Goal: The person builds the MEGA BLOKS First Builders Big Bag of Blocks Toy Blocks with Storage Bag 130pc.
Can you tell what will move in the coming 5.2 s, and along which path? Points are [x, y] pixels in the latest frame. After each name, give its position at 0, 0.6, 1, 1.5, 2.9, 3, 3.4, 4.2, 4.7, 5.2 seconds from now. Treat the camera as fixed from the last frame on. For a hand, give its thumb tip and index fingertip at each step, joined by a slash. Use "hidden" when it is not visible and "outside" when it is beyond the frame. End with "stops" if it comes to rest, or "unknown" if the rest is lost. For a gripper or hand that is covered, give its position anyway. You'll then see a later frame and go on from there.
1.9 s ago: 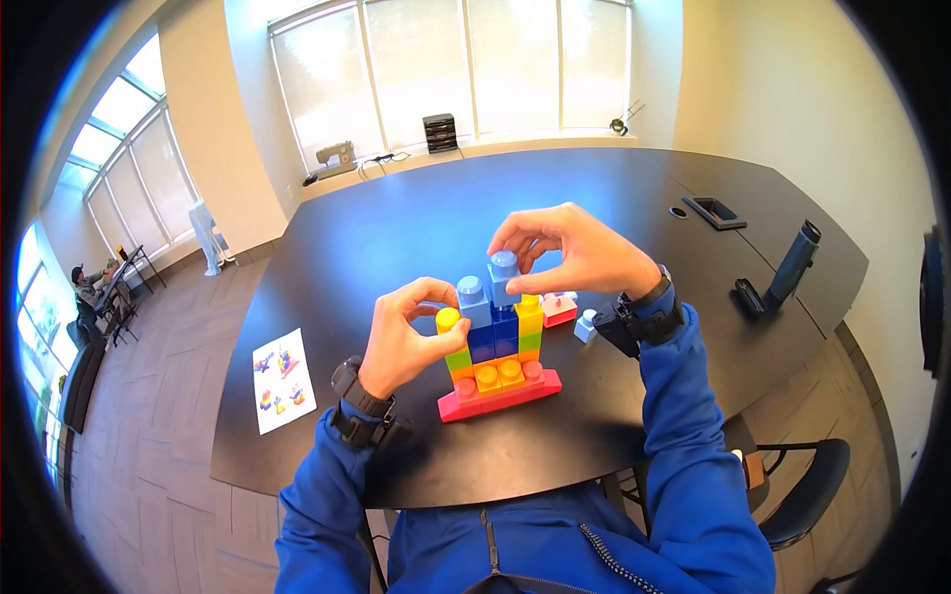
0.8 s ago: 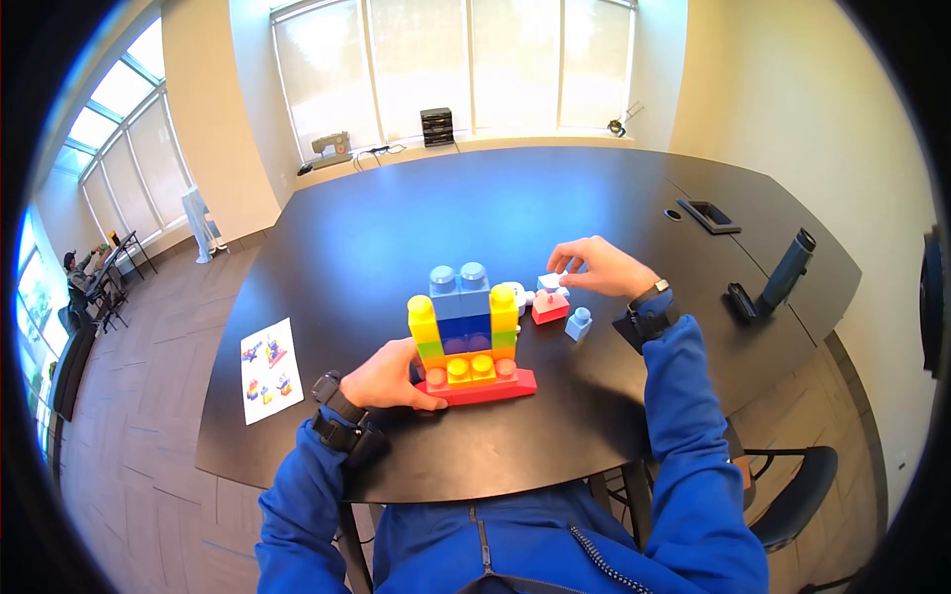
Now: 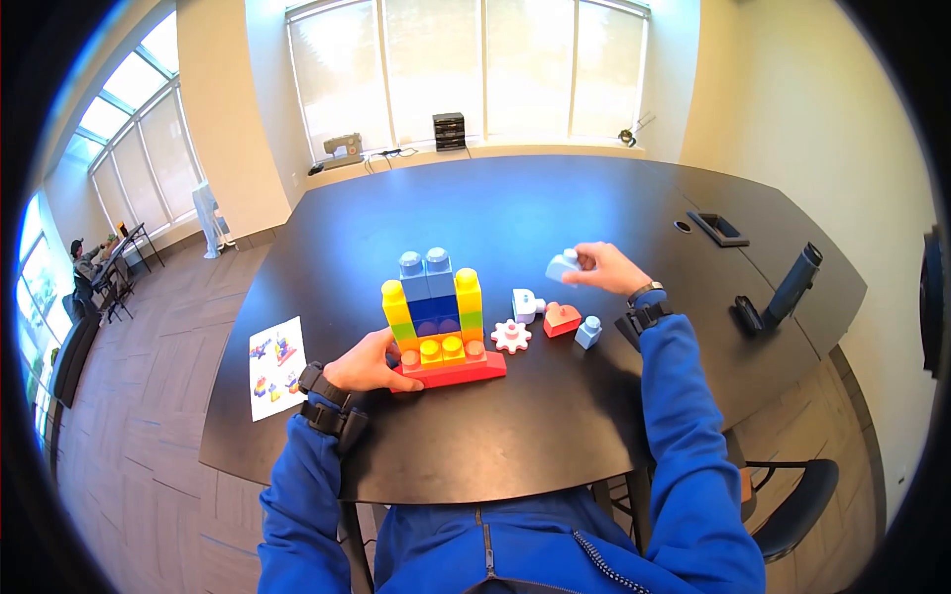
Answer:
small light blue single-stud block: [440, 275] [456, 283] stops
rounded light blue block: [563, 267] [429, 247] [432, 256] [441, 255] [444, 257] [442, 259] [440, 262] [443, 258] stops
small light blue single-stud block: [588, 333] [588, 333] [588, 333] [588, 333] [429, 221] [428, 221] [429, 221] [441, 221] stops
light blue rounded block with axle peg: [526, 306] [526, 306] [526, 306] [526, 306] [526, 306] [526, 306] [526, 306] [526, 306] [517, 303] [468, 311]
right hand: [565, 276]/[571, 262] [429, 258]/[442, 233] [431, 269]/[446, 240] [594, 329]/[584, 300] [426, 229]/[417, 199] [421, 241]/[416, 206] [418, 253]/[420, 210] [519, 258]/[512, 242] [516, 305]/[527, 290] [497, 297]/[495, 277]

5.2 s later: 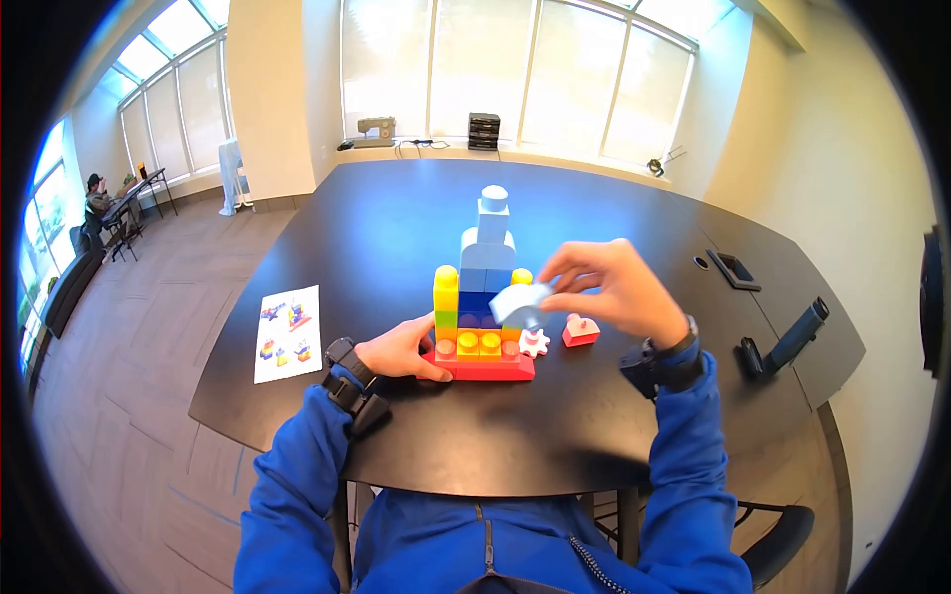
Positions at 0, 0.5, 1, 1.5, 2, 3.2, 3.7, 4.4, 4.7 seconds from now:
multicolored block structure with red base: [480, 321] [478, 305] [480, 304] [442, 316] [434, 310] [443, 303] [451, 302] stops
small light blue single-stud block: [498, 279] [500, 278] [498, 280] [452, 275] [443, 267] [455, 264] [465, 263] stops
rounded light blue block: [487, 252] [488, 254] [487, 254] [441, 247] [429, 241] [442, 239] [453, 241] stops
small light blue single-stud block: [493, 215] [495, 216] [493, 217] [439, 208] [426, 204] [444, 202] [453, 203] stops
light blue rounded block with axle peg: [519, 306] [450, 337] [455, 338] [422, 331] [416, 327] [425, 326] [437, 329] [441, 331] [445, 335]
pink rounded block with axle peg: [580, 331] [580, 331] [580, 331] [584, 332] [570, 292] [469, 317] [479, 315] [485, 315] [488, 317]
dark blue gear: hidden hidden hidden [498, 324] [498, 324] [498, 324] [509, 307] [541, 306] [544, 299]
left hand: [449, 375]/[458, 325] [449, 375]/[456, 327] [447, 376]/[455, 329] [416, 373]/[429, 329] [412, 369]/[426, 321] [426, 370]/[429, 321] [436, 374]/[439, 324] stops
right hand: [548, 297]/[548, 278] [462, 331]/[466, 328] [464, 334]/[460, 327] [575, 321]/[581, 306] [553, 309]/[561, 274] [524, 305]/[509, 282] [516, 306]/[505, 288] [549, 297]/[546, 284] [548, 297]/[549, 286]

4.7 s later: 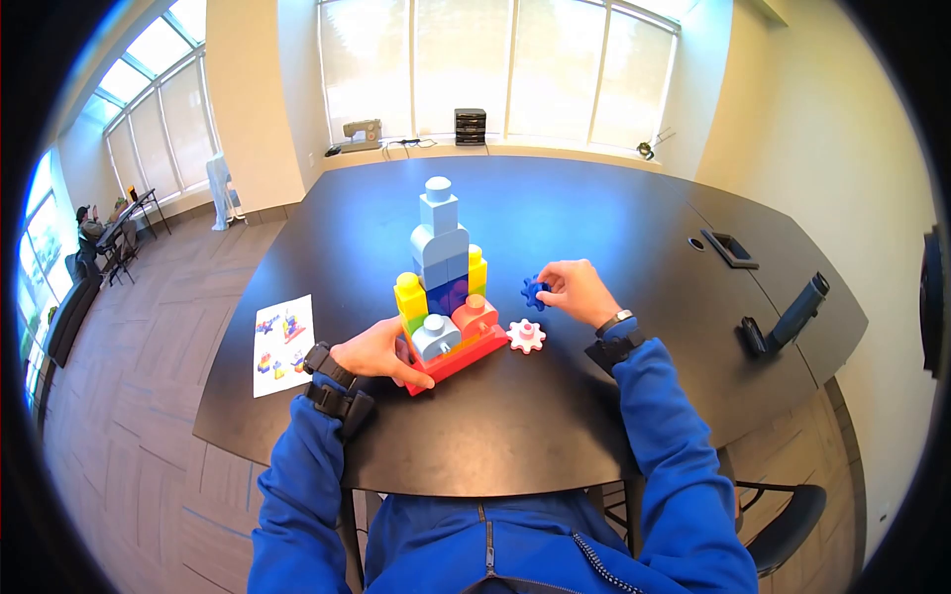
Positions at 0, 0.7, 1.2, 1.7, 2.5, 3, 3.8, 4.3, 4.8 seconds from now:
light blue rounded block with axle peg: [435, 337] [447, 341] [445, 339] [445, 337] [433, 320] stops
dark blue gear: [535, 293] [468, 353] [463, 351] [461, 350] [445, 335] stops
light pink gear: [526, 336] [526, 336] [526, 336] [528, 326] [532, 313] [489, 325] stops
left hand: [431, 381]/[434, 331] [449, 383]/[450, 358] [448, 386]/[449, 357] [450, 383]/[447, 360] [431, 366]/[435, 320] stops
right hand: [540, 290]/[540, 279] [475, 365]/[492, 354] [467, 365]/[482, 355] [479, 346]/[494, 335] [535, 316]/[541, 306] [501, 338]/[500, 326] [500, 337]/[504, 325] [497, 335]/[499, 322] [502, 327]/[500, 311]

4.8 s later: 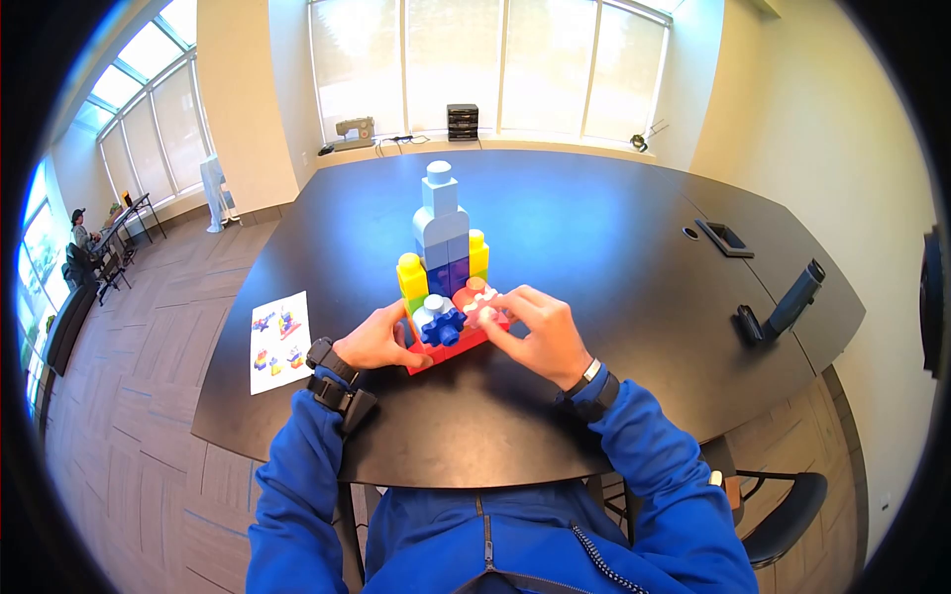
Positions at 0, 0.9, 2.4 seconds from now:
rounded light blue block: [443, 227] [451, 215] [461, 219]
small light blue single-stud block: [440, 190] [450, 179] [461, 183]
light blue rounded block with axle peg: [429, 310] [431, 291] [439, 296]
dark blue gear: [443, 327] [434, 309] [443, 312]
left hand: [430, 359]/[429, 316] [423, 338]/[419, 285] [424, 348]/[426, 292]
right hand: [495, 315]/[493, 299] [517, 311]/[508, 305] [517, 326]/[515, 315]

